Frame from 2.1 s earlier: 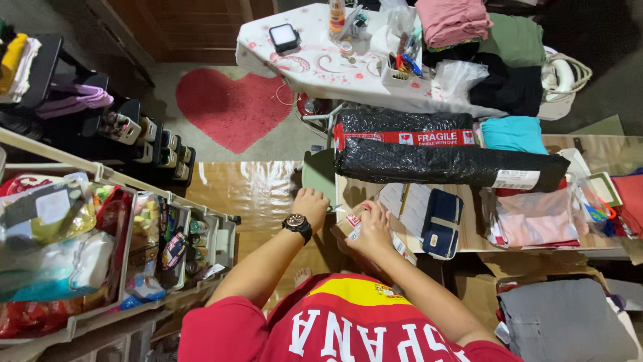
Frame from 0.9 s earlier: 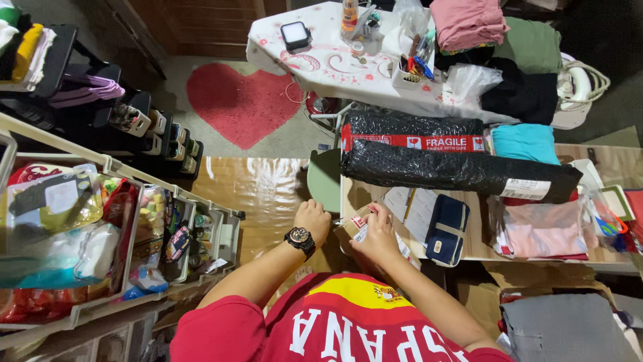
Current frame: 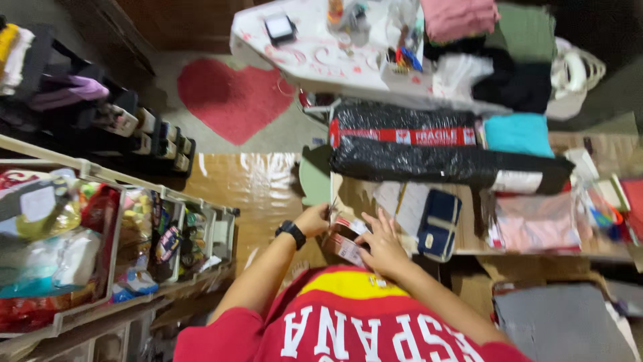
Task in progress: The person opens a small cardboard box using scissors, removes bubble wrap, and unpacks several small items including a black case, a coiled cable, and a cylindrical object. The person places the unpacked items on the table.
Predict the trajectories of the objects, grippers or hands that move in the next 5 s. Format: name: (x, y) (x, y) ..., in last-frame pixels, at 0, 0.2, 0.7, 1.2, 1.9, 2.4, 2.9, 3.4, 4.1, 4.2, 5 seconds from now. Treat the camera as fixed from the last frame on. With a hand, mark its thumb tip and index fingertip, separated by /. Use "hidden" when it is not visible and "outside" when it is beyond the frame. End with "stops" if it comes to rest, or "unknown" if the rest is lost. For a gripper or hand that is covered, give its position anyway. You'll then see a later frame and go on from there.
small cardboard box: (354, 236) (362, 230) (372, 234) (372, 235) (370, 237) (373, 235) (375, 230) stops
small metal scissors: (330, 210) (335, 203) (338, 200) (342, 205) (324, 208) (319, 213) (301, 216) (301, 212) (312, 208) (311, 207) (314, 202)
clear bubble wrap piece: hidden (354, 242) (362, 238) (357, 237) (395, 204) (447, 206) (488, 229) stops
large clear plastic bag: hidden hidden hidden hidden (360, 227) (360, 227) (349, 230) (356, 222) (398, 173) (406, 170) (429, 143)
white wrapped cylindrical object: hidden hidden hidden hidden hidden hidden hidden hidden (419, 187) (420, 187) (441, 163)
left hand: (337, 224)/(336, 212) (340, 215)/(339, 204) (346, 209)/(339, 207) (356, 236)/(340, 202) (334, 221)/(328, 214) (331, 221)/(326, 215) (315, 219)/(312, 217) (315, 215)/(312, 213) (326, 213)/(321, 211) (327, 211)/(322, 209) (329, 206)/(325, 202)
right hand: (360, 250)/(358, 245) (355, 258)/(354, 255) (364, 262)/(368, 239) (366, 250)/(369, 234) (400, 230)/(406, 215) (423, 219)/(440, 210) (363, 252)/(361, 229) (368, 232)/(368, 216) (446, 180)/(431, 166) (453, 175)/(436, 161) (477, 154)/(459, 139)

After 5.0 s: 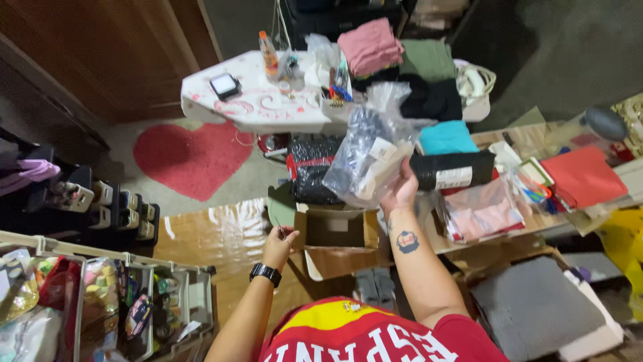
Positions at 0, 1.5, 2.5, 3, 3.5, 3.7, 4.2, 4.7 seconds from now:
small metal scissors: (281, 232) (248, 137) (269, 111) (274, 103) (283, 101) (304, 108) (306, 105) (299, 95)
large clear plastic bag: (368, 156) (295, 121) (320, 121) (320, 126) (323, 130) stops
white wrapped cylindrical object: (382, 171) (310, 138) hidden hidden hidden hidden hidden hidden
left hand: (296, 232)/(292, 230) (268, 132)/(262, 132) (292, 111)/(282, 110) (289, 99)/(284, 100) (304, 99)/(298, 100) (325, 112)/(317, 108) (324, 114)/(316, 106) (316, 106)/(307, 96)
right hand: (408, 157)/(391, 147) (313, 143)/(300, 142) (350, 118)/(355, 106) (352, 106)/(352, 99) (338, 116)/(342, 114) (331, 122)/(333, 119) (342, 93)/(350, 99) (344, 110)/(347, 101)

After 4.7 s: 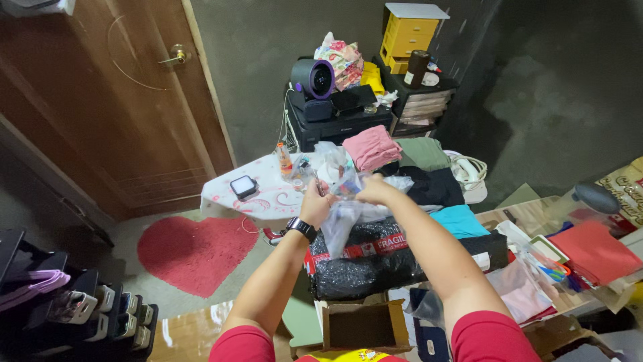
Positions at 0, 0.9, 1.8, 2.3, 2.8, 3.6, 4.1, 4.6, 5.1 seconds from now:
small metal scissors: (320, 186) (308, 212) (304, 214) (259, 196) (280, 223) (301, 207) (300, 186) (305, 193) (305, 193)
large clear plastic bag: (345, 216) (349, 222) (352, 214) (332, 205) (338, 216) (374, 238) stops
white wrapped cylindrical object: hidden hidden hidden (365, 220) (430, 189) (377, 191) (364, 182) (347, 204) (315, 219)
bagged black coiled cable: hidden hidden hidden hidden (405, 176) (357, 179) (374, 174) (354, 193) (354, 191)
flat black case: hidden hidden hidden hidden hidden hidden (381, 199) (366, 211) (378, 204)
left hand: (334, 195)/(326, 187) (330, 215)/(321, 210) (322, 214)/(317, 212) (274, 192)/(270, 195) (291, 212)/(294, 212) (316, 220)/(301, 211) (303, 197)/(306, 188) (340, 212)/(337, 206) (310, 218)/(312, 217)
right hand: (359, 196)/(360, 188) (360, 250)/(365, 219) (349, 249)/(350, 207) (380, 242)/(377, 214) (439, 218)/(426, 208) (389, 218)/(379, 212) (374, 223)/(387, 197) (368, 227)/(371, 214) (377, 226)/(385, 206)

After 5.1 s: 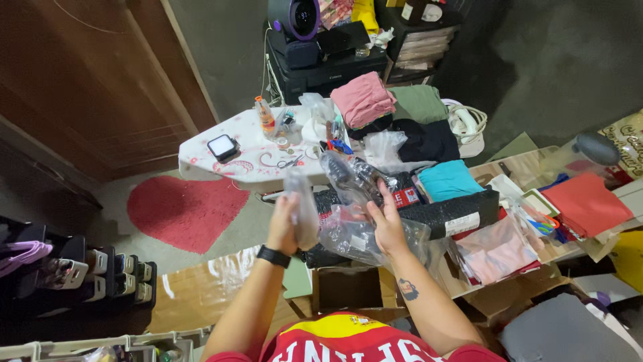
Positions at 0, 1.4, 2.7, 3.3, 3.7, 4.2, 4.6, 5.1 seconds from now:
white wrapped cylindrical object: (300, 209) (344, 254) stops
bagged black coiled cable: (344, 175) (359, 242) stops
flat black case: (371, 179) (358, 201) (340, 188) (340, 185) (336, 200) (328, 215) (325, 229) (321, 224)
small clear plastic wrapper: (371, 179) (358, 201) (340, 186) (339, 182) (338, 196) (328, 213) (324, 227) (320, 221)
left hand: (297, 197)/(300, 195) (336, 207)/(334, 207) (318, 199)/(322, 202) (321, 203)/(322, 197) (337, 212)/(321, 186) (311, 201)/(333, 201) (312, 209)/(323, 205) (315, 205)/(316, 204)
right hand: (370, 204)/(378, 180) (377, 214)/(384, 185) (367, 189)/(366, 191) (369, 180)/(366, 184) (360, 180)/(356, 188) (346, 189)/(343, 176) (338, 201)/(337, 201) (328, 211)/(327, 207)

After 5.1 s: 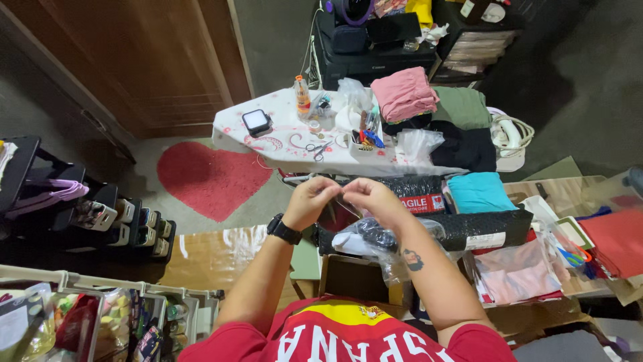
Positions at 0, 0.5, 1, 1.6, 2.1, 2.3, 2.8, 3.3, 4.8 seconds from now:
flat black case: (338, 209) (336, 203) (338, 203) (334, 205) (350, 191) (349, 195) (349, 200) (359, 195) (337, 204)
small clear plastic wrapper: (338, 206) (338, 200) (340, 200) (337, 203) (356, 184) (355, 186) (355, 192) (358, 189) (347, 202)
left hand: (335, 189)/(337, 189) (334, 172)/(333, 171) (340, 172)/(336, 170) (339, 171)/(338, 171) (360, 208)/(343, 172) (360, 213)/(349, 179) (351, 194)/(351, 183) (349, 188)/(348, 185) (328, 205)/(323, 190)
right hand: (347, 198)/(346, 194) (344, 189)/(341, 185) (343, 193)/(344, 191) (340, 201)/(343, 189) (361, 182)/(364, 184) (365, 187)/(363, 185) (360, 190)/(362, 190) (369, 184)/(370, 185) (372, 204)/(362, 189)

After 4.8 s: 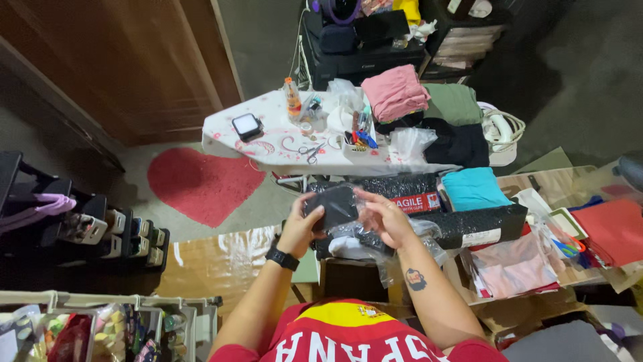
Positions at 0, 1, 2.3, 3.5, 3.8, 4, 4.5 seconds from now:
flat black case: (332, 207) (334, 204) (378, 177) (356, 224) (353, 222) (353, 222) (348, 222)
small clear plastic wrapper: (342, 205) (340, 202) (357, 277) hidden hidden hidden hidden
left hand: (322, 209)/(317, 194) (320, 202)/(309, 190) (343, 270)/(345, 260) (323, 225)/(324, 223) stops
right hand: (367, 206)/(357, 191) (351, 222)/(354, 180) (396, 190)/(405, 189) (386, 230)/(387, 231) (383, 229)/(384, 229) (380, 225)/(381, 218) (363, 228)/(364, 208)

